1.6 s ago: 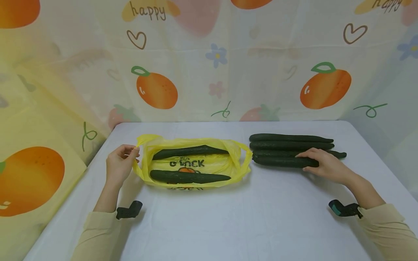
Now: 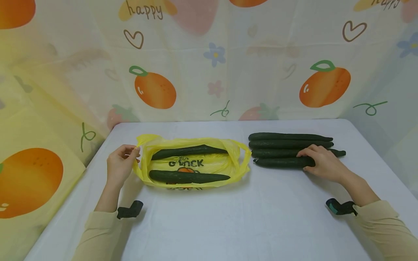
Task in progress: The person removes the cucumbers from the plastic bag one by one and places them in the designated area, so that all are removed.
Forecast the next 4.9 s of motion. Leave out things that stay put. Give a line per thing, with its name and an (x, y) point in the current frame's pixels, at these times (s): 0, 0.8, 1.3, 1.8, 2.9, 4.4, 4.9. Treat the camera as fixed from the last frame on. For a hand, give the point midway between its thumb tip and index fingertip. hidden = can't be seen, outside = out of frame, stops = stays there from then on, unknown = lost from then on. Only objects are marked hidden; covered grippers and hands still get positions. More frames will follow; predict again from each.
right hand: (296, 162) (296, 165) (295, 164) (296, 164) (295, 163) (275, 145) (264, 141)

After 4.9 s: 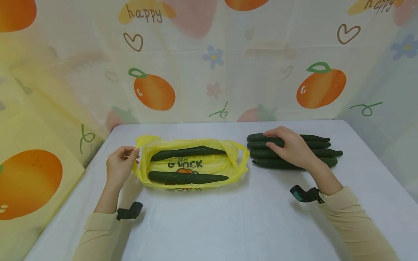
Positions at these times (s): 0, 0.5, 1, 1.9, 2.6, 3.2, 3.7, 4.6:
right hand: (262, 141) (246, 139) (227, 139) (194, 154) (187, 167) (184, 175) stops

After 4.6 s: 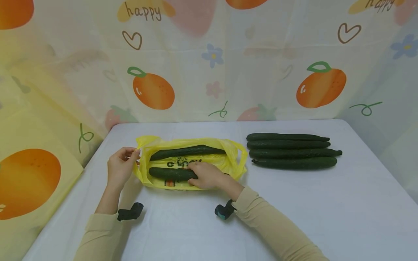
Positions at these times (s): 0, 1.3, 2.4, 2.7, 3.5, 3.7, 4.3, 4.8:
dark green cucumber: (187, 175) (183, 166) (190, 160) (202, 157) (231, 152) (237, 152) (256, 148) (273, 148)
right hand: (183, 174) (182, 167) (192, 161) (202, 159) (230, 154) (236, 153) (254, 150) (270, 150)

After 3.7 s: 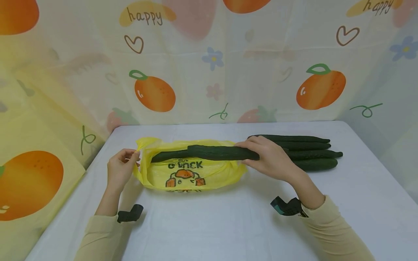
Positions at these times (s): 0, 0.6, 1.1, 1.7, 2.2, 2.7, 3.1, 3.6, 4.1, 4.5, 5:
dark green cucumber: (236, 153) (256, 149) (272, 150) (286, 154) (292, 160) (295, 167) (296, 170) (297, 173) stops
right hand: (236, 155) (254, 151) (270, 151) (280, 156) (286, 160) (289, 168) (290, 172) (291, 174) stops

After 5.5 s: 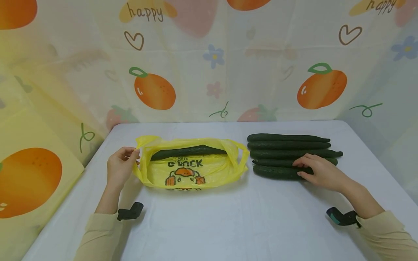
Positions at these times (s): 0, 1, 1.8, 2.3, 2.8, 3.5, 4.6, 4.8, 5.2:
right hand: (291, 170) (279, 159) (255, 151) (235, 146) (213, 144) (193, 142) (187, 150) stops

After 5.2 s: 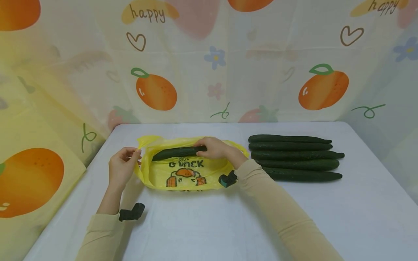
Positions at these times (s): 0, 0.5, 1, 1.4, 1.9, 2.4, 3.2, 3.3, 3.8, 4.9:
curved dark green cucumber: (189, 152) (189, 151) (189, 151) (189, 151) (188, 151) (184, 152) (187, 153) (186, 152) (183, 151) (172, 147)
right hand: (191, 150) (191, 148) (190, 150) (190, 150) (188, 149) (186, 151) (189, 152) (189, 151) (190, 149) (175, 148)

